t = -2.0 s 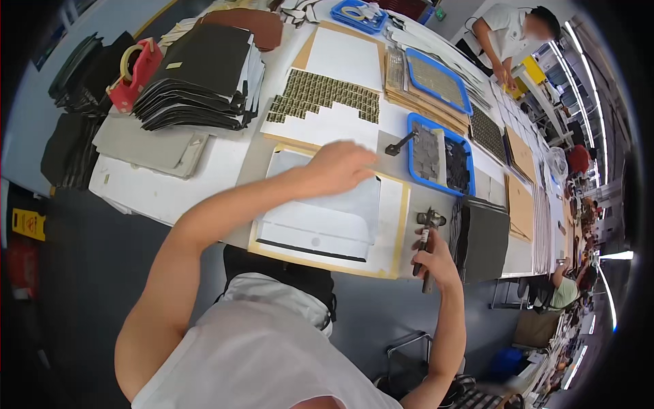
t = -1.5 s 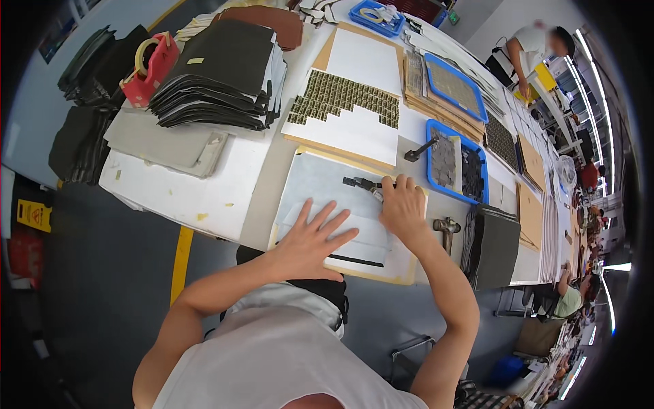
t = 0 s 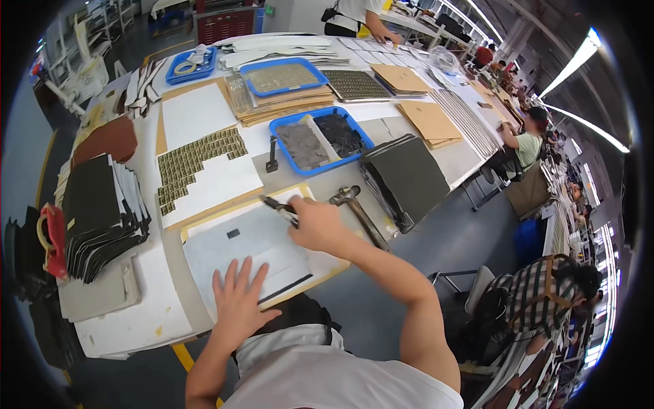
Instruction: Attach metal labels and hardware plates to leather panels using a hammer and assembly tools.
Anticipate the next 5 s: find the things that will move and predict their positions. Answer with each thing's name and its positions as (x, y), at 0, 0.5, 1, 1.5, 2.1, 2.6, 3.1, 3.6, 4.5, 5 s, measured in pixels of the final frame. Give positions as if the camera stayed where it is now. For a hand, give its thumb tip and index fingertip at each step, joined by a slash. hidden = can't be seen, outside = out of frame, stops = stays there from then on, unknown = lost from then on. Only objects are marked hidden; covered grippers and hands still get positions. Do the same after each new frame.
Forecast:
dark leather panel with pale backing: (248, 256) (263, 245) (258, 232) (279, 261) (281, 265) (186, 201) (81, 188) (90, 197) stops
dark leather panel with pale backing: (411, 179) (411, 179) (411, 179) (411, 179) (411, 179) (411, 179) (411, 179) (411, 179) (417, 158) (265, 244)
black pliers: (285, 212) (340, 226) stops
left hand: (279, 312)/(267, 268) (222, 273)/(216, 264) (199, 202)/(179, 215) (247, 230)/(238, 242) (259, 243)/(250, 254) (127, 194)/(126, 190) (76, 224)/(71, 210) (200, 255)/(194, 232) (239, 229)/(240, 215) (222, 239)/(222, 214)
right hand: (294, 226)/(295, 207) (315, 257)/(314, 239) (274, 297)/(274, 287) (275, 299)/(273, 295) (273, 293)/(267, 286) (271, 290)/(256, 283) (295, 284)/(283, 275) (406, 223)/(404, 208) (433, 184)/(434, 180) (219, 290)/(213, 277)

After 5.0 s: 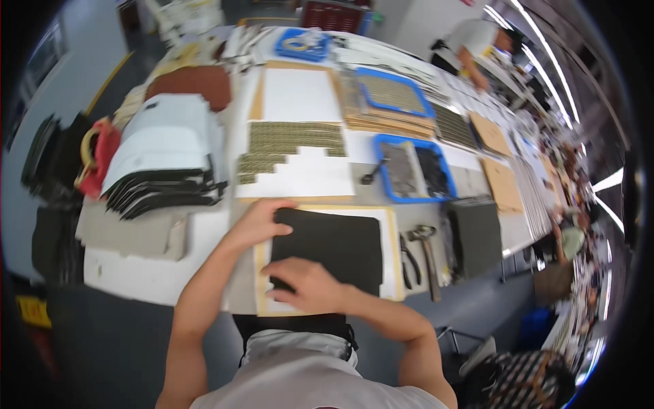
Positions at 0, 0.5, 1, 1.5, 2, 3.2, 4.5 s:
dark leather panel with pale backing: (329, 252) (307, 258) (310, 259) (307, 267) (307, 270) (304, 271) (303, 262)
small gold metal label: hidden (285, 161) (298, 169) (321, 208) (306, 240) (306, 237) (296, 231)
left hand: (289, 232)/(296, 208) (287, 218)/(278, 208) (296, 221)/(292, 207) (296, 237)/(302, 220) (296, 240)/(303, 222) (295, 239)/(304, 222) (292, 238)/(293, 220)
right hand: (274, 284)/(272, 269) (297, 168)/(288, 162) (305, 171)/(294, 166) (323, 212)/(326, 208) (308, 245)/(310, 237) (309, 239)/(312, 234) (338, 227)/(343, 215)

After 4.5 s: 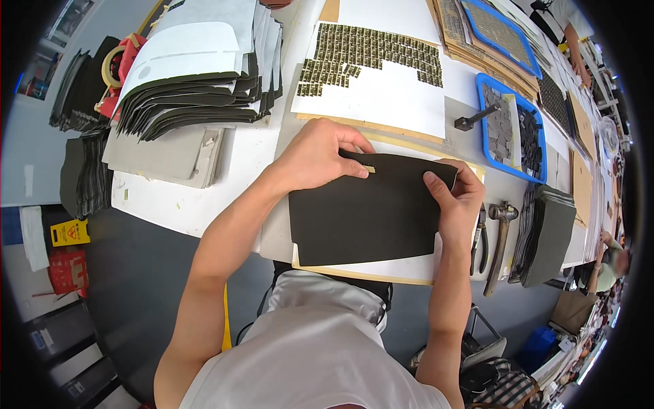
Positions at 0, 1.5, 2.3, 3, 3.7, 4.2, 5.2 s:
dark leather panel with pale backing: (368, 210) (369, 202) (386, 200) (388, 208) stops
small grey metal backing plate: hidden hidden hidden hidden (502, 138) (425, 157) (398, 168)
left hand: (363, 177)/(368, 152) (342, 172)/(348, 153) (340, 142)/(339, 123) (391, 190)/(399, 170) (401, 194)/(409, 171) (402, 194)/(408, 166) (387, 175)/(393, 162)
right hand: (423, 177)/(432, 164) (450, 170)/(422, 144) (435, 214)/(439, 200) (496, 143)/(500, 133) (499, 136)/(503, 132) (435, 158)/(434, 152) (406, 169)/(406, 163)

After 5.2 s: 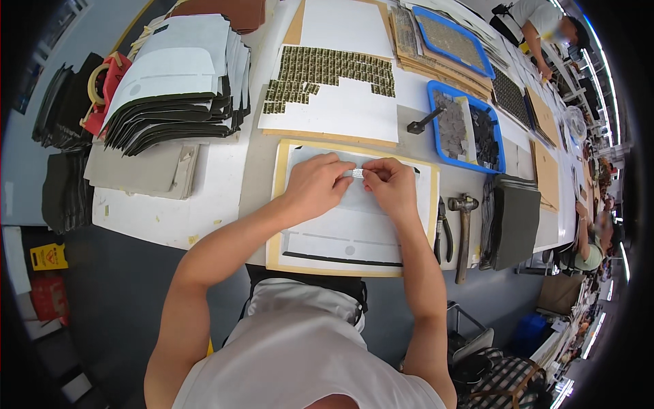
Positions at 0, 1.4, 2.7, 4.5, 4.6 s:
small black cover patch: hidden hidden (387, 155) (366, 178) (365, 178)
right hand: (365, 173)/(364, 169) (475, 136)/(477, 130) (388, 159)/(387, 151) (417, 127)/(424, 122) (415, 127)/(423, 121)

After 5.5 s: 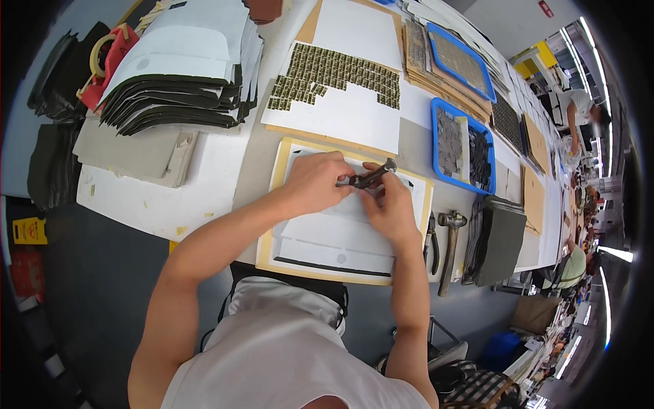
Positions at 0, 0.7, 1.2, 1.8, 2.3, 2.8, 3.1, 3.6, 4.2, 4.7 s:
black pliers: (431, 241) (431, 241) (431, 241) (431, 241) (431, 241) (431, 241) (431, 241) (431, 241) (432, 241) (448, 236)
ball-peen hammer: (451, 245) (451, 245) (454, 243) (498, 203) hidden hidden (454, 172) (449, 176) (460, 243) (460, 243)
steel punch tool: (373, 175) (373, 171) (370, 170) (373, 172) (375, 172) (374, 173) (378, 177) (375, 172) (429, 125) (434, 144)
left hand: (349, 189)/(349, 177) (353, 185)/(356, 167) (347, 180)/(354, 171) (355, 185)/(357, 175) (356, 185)/(359, 175) (355, 185)/(359, 178) (360, 189)/(364, 180) (355, 186)/(358, 180) (419, 137)/(416, 128) (384, 192)/(393, 171)
right hand: (366, 189)/(369, 169) (367, 193)/(368, 158) (448, 266)/(461, 241) (467, 241)/(468, 237) (581, 201)/(564, 199) (575, 198)/(560, 197) (471, 221)/(484, 221) (457, 223)/(466, 228) (419, 260)/(436, 239) (437, 248)/(444, 225)

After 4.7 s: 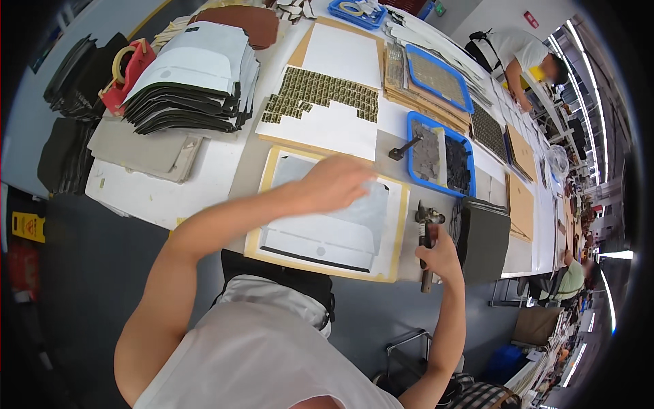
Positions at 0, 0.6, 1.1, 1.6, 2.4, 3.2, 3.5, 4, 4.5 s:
dark leather panel with pale backing: (324, 216) (324, 216) (324, 216) (324, 216) (380, 235) (345, 235) (338, 233) (308, 113) (185, 1)
black pliers: (424, 233) (365, 191) (363, 190) (357, 193) (414, 252) stops
small gold metal label: hidden hidden hidden hidden (342, 237) (362, 240) (358, 233) (289, 178) (154, 32)
left hand: (363, 196)/(370, 176) (327, 282)/(344, 235) (326, 280)/(344, 236) (325, 278)/(345, 235) (323, 211)/(336, 198) (354, 194)/(334, 189) (349, 196)/(327, 194) (277, 58)/(271, 50) outside
right hand: (417, 250)/(425, 230) (382, 207)/(381, 196) (384, 205)/(381, 192) (377, 201)/(375, 197) (354, 267)/(360, 248) (375, 259)/(369, 261) (368, 260)/(366, 238) (322, 234)/(309, 227) (315, 218)/(310, 212)

